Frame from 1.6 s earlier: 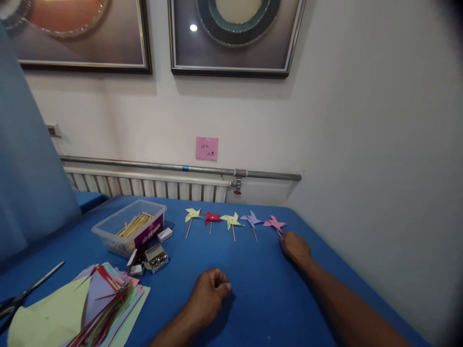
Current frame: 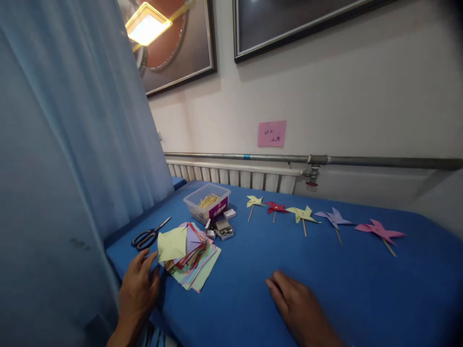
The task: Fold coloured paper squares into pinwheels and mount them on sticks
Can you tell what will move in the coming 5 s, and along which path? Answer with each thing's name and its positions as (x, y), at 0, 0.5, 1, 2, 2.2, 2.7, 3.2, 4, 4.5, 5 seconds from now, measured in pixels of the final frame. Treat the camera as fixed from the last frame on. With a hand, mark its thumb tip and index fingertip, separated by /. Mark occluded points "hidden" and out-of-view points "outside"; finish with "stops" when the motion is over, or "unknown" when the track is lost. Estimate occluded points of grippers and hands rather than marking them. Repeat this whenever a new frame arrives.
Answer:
pale yellow pinwheel paper: (172, 244) (179, 241) (201, 246) (282, 245) (293, 261) (291, 263) (297, 269) (298, 270) (290, 268) (289, 268)
left hand: (154, 267)/(156, 254) (166, 250)/(168, 248) (196, 261)/(197, 249) (274, 235)/(264, 235) (287, 247)/(275, 248) (283, 250)/(275, 252) (278, 255)/(285, 261) (281, 262)/(296, 272) (288, 260)/(280, 264) (288, 261)/(278, 261)
right hand: (265, 279)/(273, 296) (265, 279)/(274, 296) (266, 279)/(275, 297) (315, 254)/(279, 246) (316, 251)/(285, 240) (297, 251)/(283, 250) (295, 254)/(287, 253) (289, 260)/(285, 253) stops

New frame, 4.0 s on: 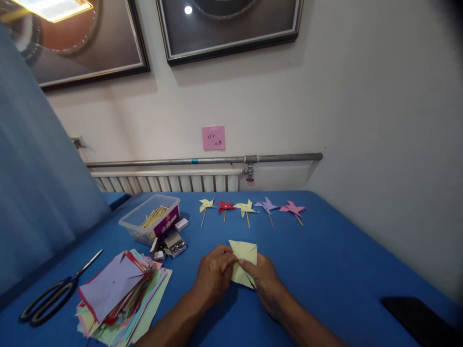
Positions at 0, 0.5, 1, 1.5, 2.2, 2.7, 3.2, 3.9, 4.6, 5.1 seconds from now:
left hand: (230, 261)/(242, 266) (235, 256)/(230, 263) (235, 258)/(227, 260) (237, 257)/(229, 263) (239, 256)/(230, 261) (236, 259)/(228, 262) (237, 261)/(228, 263) (237, 261)/(228, 263) (237, 259)/(230, 262) (237, 256)/(231, 261)
right hand: (236, 257)/(233, 250) (235, 259)/(233, 251) (234, 259)/(232, 253) (235, 257)/(232, 256) (234, 256)/(232, 254) (235, 257)/(232, 256) (235, 255)/(240, 260) (239, 251)/(238, 252) stops

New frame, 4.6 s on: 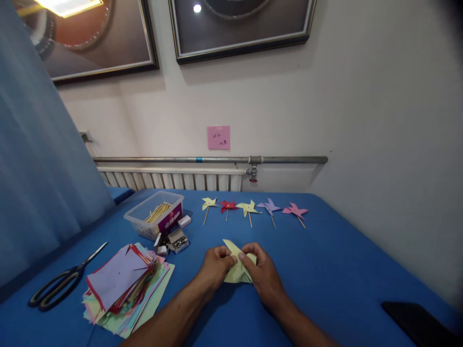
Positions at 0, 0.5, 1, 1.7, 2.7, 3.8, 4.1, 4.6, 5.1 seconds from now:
pale yellow pinwheel paper: (238, 263) (238, 263) (236, 261) (231, 257) (235, 261) (236, 260) (236, 264) (229, 257) (228, 253)
left hand: (240, 257)/(232, 260) (240, 254)/(234, 259) (235, 252)/(226, 257) (231, 251)/(222, 254) (237, 256)/(230, 259) (240, 252)/(232, 259) (242, 260)/(236, 260) (232, 254)/(233, 254) (229, 250)/(230, 246)
right hand: (240, 252)/(241, 254) (241, 251)/(243, 251) (243, 247)/(242, 246) (239, 262)/(238, 269) (235, 258)/(242, 264) (238, 253)/(240, 244) (236, 257)/(238, 245) (240, 257)/(242, 232) (235, 264)/(232, 253)

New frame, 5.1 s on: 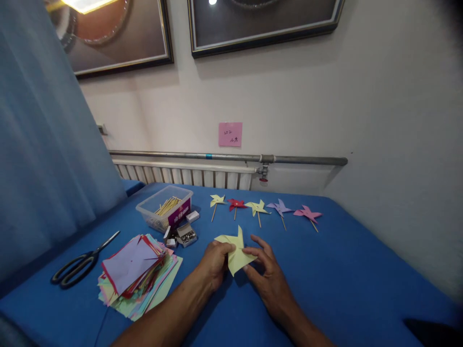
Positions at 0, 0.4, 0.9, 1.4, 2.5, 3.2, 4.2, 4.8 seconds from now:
pale yellow pinwheel paper: (237, 252) (239, 253) (239, 252) (244, 255) (247, 258) (248, 261) (247, 260) (251, 257)
left hand: (238, 248)/(239, 244) (240, 250)/(240, 249) (243, 252)/(244, 250) (247, 258)/(248, 253) (250, 257)/(249, 255) (254, 262)/(248, 258) (253, 260)/(250, 260) (186, 237)/(187, 238)
right hand: (244, 263)/(241, 252) (247, 261)/(243, 254) (245, 257)/(245, 263) (247, 253)/(254, 259) (250, 252)/(249, 255) (247, 258)/(241, 255) (246, 255)/(241, 251) (250, 252)/(246, 252)

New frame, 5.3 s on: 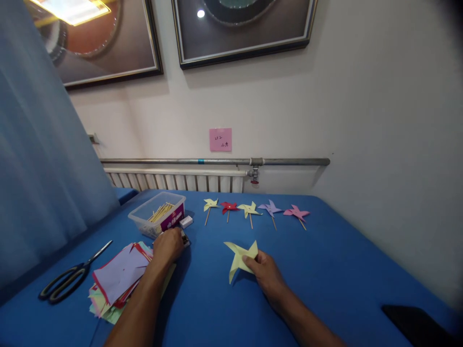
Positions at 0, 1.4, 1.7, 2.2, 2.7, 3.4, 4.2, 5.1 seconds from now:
small metal thumbtack: hidden (213, 252) (209, 254) (210, 253) (211, 252) (212, 254) hidden (237, 257)
left hand: (179, 236)/(179, 240) (210, 252)/(213, 255) (205, 249)/(209, 252) (207, 252)/(209, 255) (206, 252)/(213, 253) (210, 252)/(210, 258) (208, 255)/(208, 259) (233, 258)/(237, 264)

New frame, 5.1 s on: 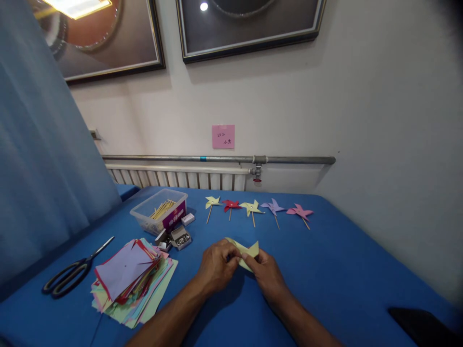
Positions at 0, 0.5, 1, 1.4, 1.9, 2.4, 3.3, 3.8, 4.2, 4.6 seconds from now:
left hand: (235, 257)/(239, 262) (236, 258)/(237, 264) (234, 257)/(235, 261) (234, 258)/(235, 259) (234, 257)/(234, 261) (174, 200)/(172, 204) unknown
right hand: (240, 250)/(238, 252) (240, 251)/(239, 252) (239, 252)/(240, 253) (236, 256)/(238, 256) (238, 254)/(240, 257) (244, 248)/(245, 250) (247, 248)/(248, 249) (242, 251)/(246, 252) (238, 252)/(242, 252) (244, 249)/(247, 249)

